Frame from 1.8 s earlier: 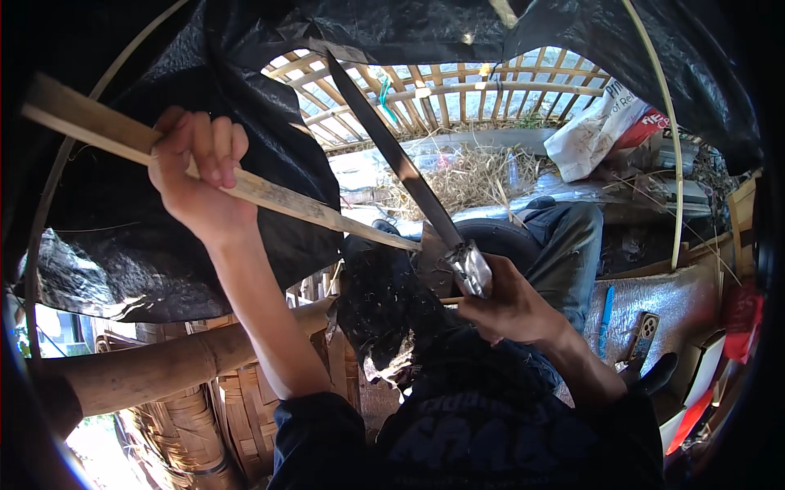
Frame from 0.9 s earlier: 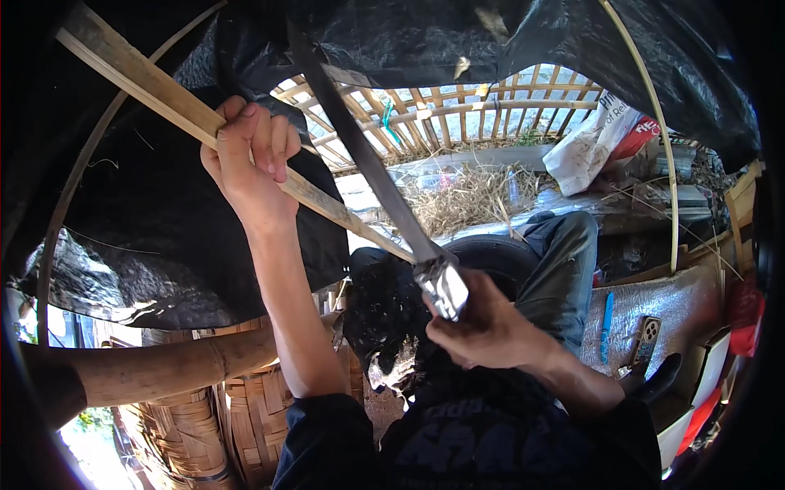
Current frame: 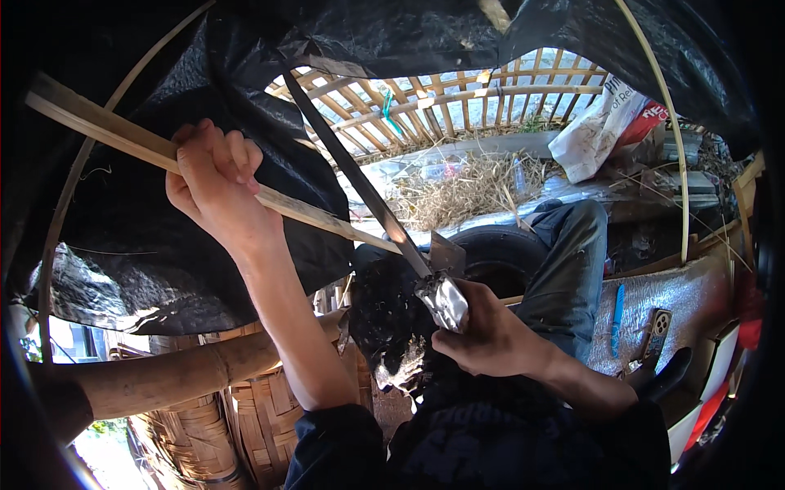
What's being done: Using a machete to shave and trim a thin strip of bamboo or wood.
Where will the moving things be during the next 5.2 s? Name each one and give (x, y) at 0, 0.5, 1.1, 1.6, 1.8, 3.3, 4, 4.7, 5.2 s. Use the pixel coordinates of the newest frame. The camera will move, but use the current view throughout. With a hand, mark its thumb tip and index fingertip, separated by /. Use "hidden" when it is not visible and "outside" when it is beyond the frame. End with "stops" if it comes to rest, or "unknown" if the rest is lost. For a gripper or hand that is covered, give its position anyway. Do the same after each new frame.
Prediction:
long bamboo strip: (276, 201) (281, 206) (290, 200) (296, 203) (287, 212) (283, 199) (282, 197) (294, 162) (293, 228)
machete: (374, 202) (434, 235) (400, 223) (396, 248) (392, 241) (389, 197) (396, 197) (390, 232) (479, 186)
left hand: (203, 125)/(217, 123) (198, 129)/(210, 141) (209, 125)/(223, 120) (201, 123)/(222, 155) (189, 136)/(208, 175) (208, 112)/(214, 149) (207, 113)/(213, 150) (339, 168)/(333, 167) (213, 161)/(220, 217)
right hand: (435, 336)/(434, 297) (471, 328)/(474, 320) (442, 357)/(450, 343) (428, 343)/(430, 343) (430, 338)/(431, 334) (430, 344)/(437, 293) (439, 343)/(438, 304) (422, 341)/(422, 328) (500, 320)/(512, 305)

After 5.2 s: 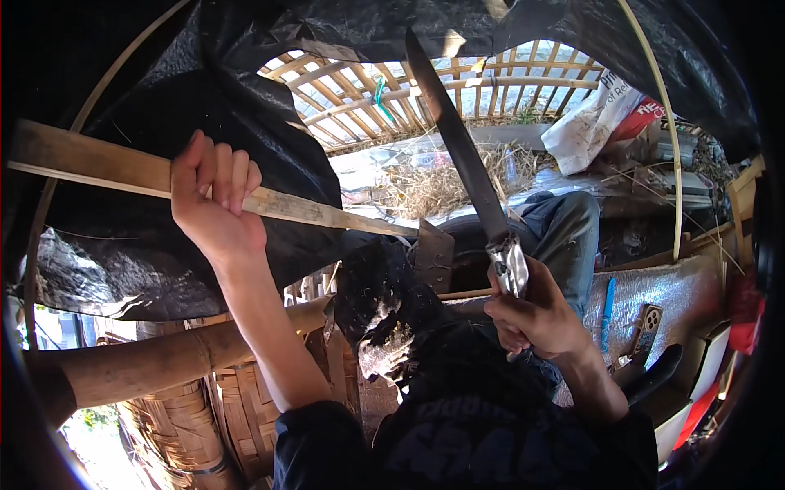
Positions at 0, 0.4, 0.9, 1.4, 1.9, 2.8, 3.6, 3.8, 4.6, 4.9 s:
long bamboo strip: (272, 203) (282, 209) (268, 196) (294, 172) (300, 172) (305, 171) (318, 178) (315, 176) (310, 181) (317, 172)
machete: (467, 165) (444, 192) (433, 190) (421, 179) (403, 168) (409, 168) (394, 197) (405, 163) (422, 208) (415, 166)
left hand: (193, 134)/(198, 192) (220, 143)/(222, 195) (176, 109)/(175, 170) (212, 65)/(212, 141) (230, 58)/(230, 138) (249, 49)/(249, 111) (239, 56)/(231, 132) (244, 50)/(244, 110) (237, 56)/(239, 128) (254, 46)/(254, 116)
right hand: (488, 306)/(500, 290) (474, 322)/(484, 306) (475, 325)/(468, 307) (462, 333)/(453, 306) (434, 349)/(431, 303) (443, 329)/(450, 271) (443, 323)/(443, 286) (441, 323)/(446, 267) (457, 317)/(448, 294) (452, 321)/(461, 263)

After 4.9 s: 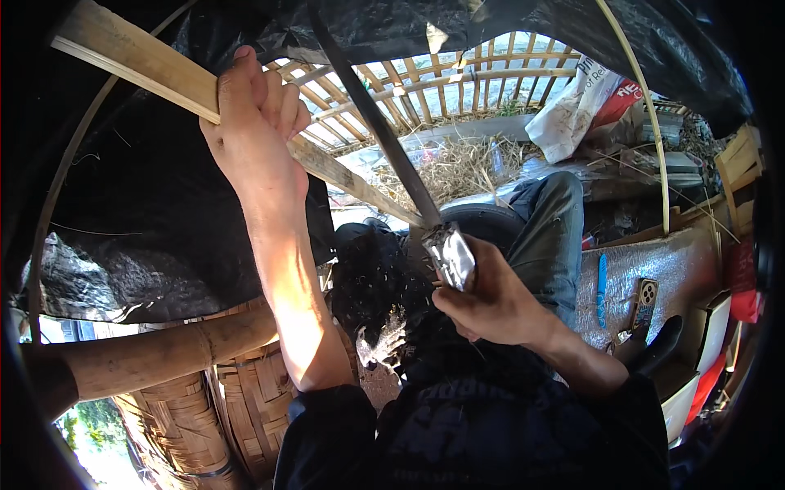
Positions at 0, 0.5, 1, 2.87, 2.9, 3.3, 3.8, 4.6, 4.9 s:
long bamboo strip: (304, 152) (291, 150) (276, 146) (274, 167) (271, 171) (281, 171) stops
machete: (394, 152) (420, 160) (385, 178) (360, 186) (360, 184) (361, 195) (363, 189) (358, 199) (356, 148)
left hand: (249, 52)/(251, 107) (154, 110)/(228, 116) (154, 111)/(220, 122) (210, 104)/(217, 153) (205, 110)/(212, 158) (217, 105)/(223, 157) (221, 99)/(222, 150) (224, 93)/(227, 141) (223, 99)/(225, 145)
right hand: (439, 293)/(444, 240) (453, 291)/(448, 245) (433, 306)/(437, 256) (407, 304)/(404, 269) (408, 301)/(408, 265) (408, 307)/(407, 263) (410, 303)/(408, 260) (400, 313)/(401, 270) (409, 291)/(411, 233)

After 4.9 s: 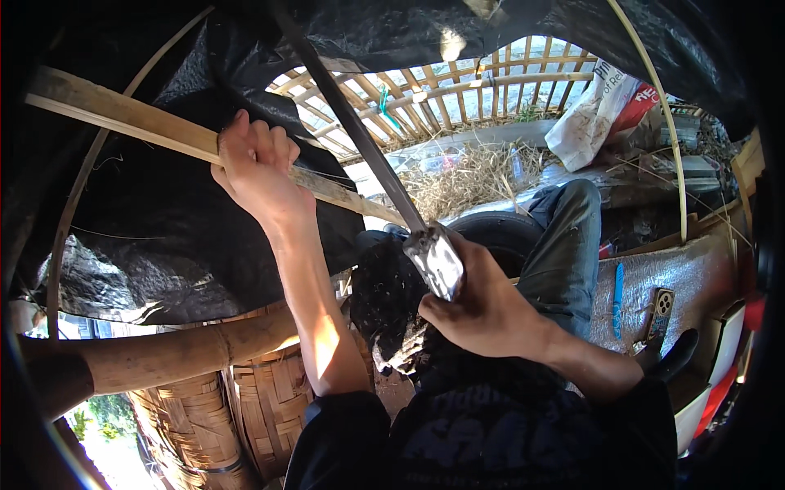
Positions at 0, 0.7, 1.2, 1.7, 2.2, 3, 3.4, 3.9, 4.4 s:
long bamboo strip: (303, 180) (310, 182) (307, 186) (316, 181) (323, 182) (289, 189) (282, 182) (270, 168) (248, 127)
machete: (374, 159) (372, 188) (423, 172) (375, 162) (403, 166) (408, 200) (384, 204) (427, 191) hidden
left hand: (242, 112)/(246, 156) (243, 111)/(249, 150) (227, 120)/(235, 157) (241, 107)/(245, 123) (238, 108)/(240, 132) (212, 138)/(234, 180) (231, 130)/(237, 162) (230, 122)/(251, 130) (189, 113)/(238, 102)
right hand: (425, 300)/(428, 243) (426, 293)/(422, 257) (455, 289)/(453, 257) (430, 285)/(428, 249) (446, 296)/(448, 253) (450, 315)/(442, 286) (432, 315)/(423, 280) (475, 313)/(471, 285) (600, 343)/(604, 343)

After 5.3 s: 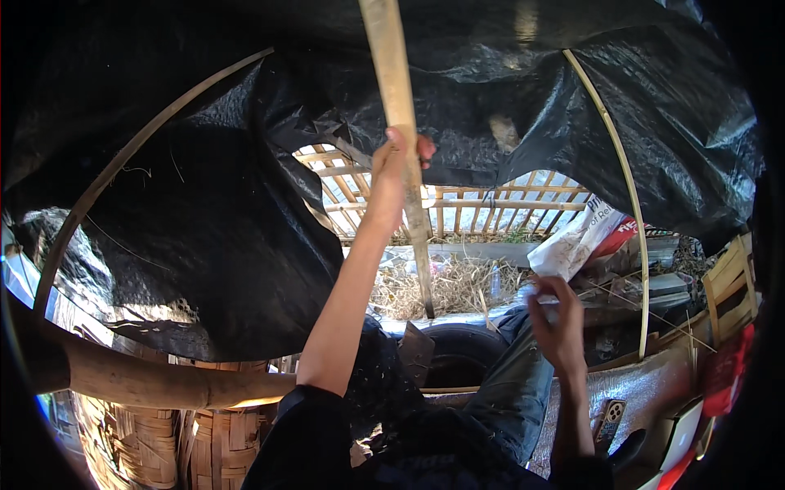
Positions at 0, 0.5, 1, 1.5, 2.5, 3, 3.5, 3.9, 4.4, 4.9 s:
long bamboo strip: (410, 178) (560, 217) (530, 235) (437, 242) (351, 298) (369, 304) (363, 299) (353, 299) (343, 297) (344, 296)
left hand: (385, 125)/(426, 152) (496, 172)/(498, 176) (426, 281)/(432, 285) (351, 228)/(356, 222) (295, 232)/(297, 269) (274, 227)/(289, 264) (297, 231)/(296, 268) (288, 241)/(293, 274) stops
right hand: (533, 298)/(539, 281) (567, 205)/(569, 198) (579, 232)/(588, 231) (517, 246)/(516, 249) (401, 324)/(384, 340) (523, 470)/(521, 469) (523, 459)/(525, 456) (501, 480)/(516, 468) (505, 408)/(508, 403) (485, 447)/(487, 442)

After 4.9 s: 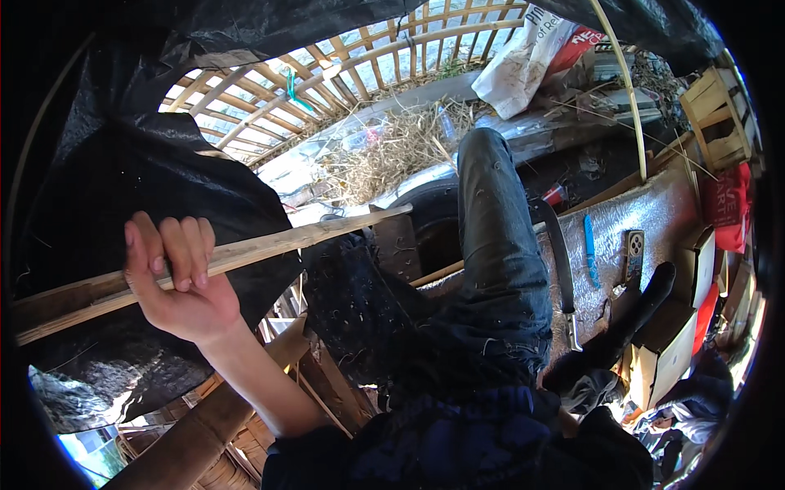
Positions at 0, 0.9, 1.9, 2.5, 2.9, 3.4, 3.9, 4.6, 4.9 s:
long bamboo strip: (243, 252) (251, 255) (283, 238) (277, 248) (250, 270) (150, 278) (154, 261) (153, 252) (198, 283)
small knife with blue sheath: (590, 250) (590, 250) (586, 253) (597, 277) (596, 266) (287, 212) (274, 211) (315, 172) (591, 225)
left hand: (125, 229)/(155, 267) (118, 238)/(143, 277) (120, 223)/(147, 264) (125, 232)/(153, 273) (136, 246)/(166, 287) (192, 209)/(227, 213) (210, 182)/(216, 199) (218, 161)/(242, 196) (155, 231)/(188, 277)
right hand: (516, 312)/(514, 304) (516, 283)/(512, 277) (585, 252)/(590, 250) (598, 281)/(597, 283) (599, 274)/(597, 281) (316, 242)/(331, 273) (316, 250)/(322, 265) (330, 198)/(372, 176) (590, 231)/(597, 233)

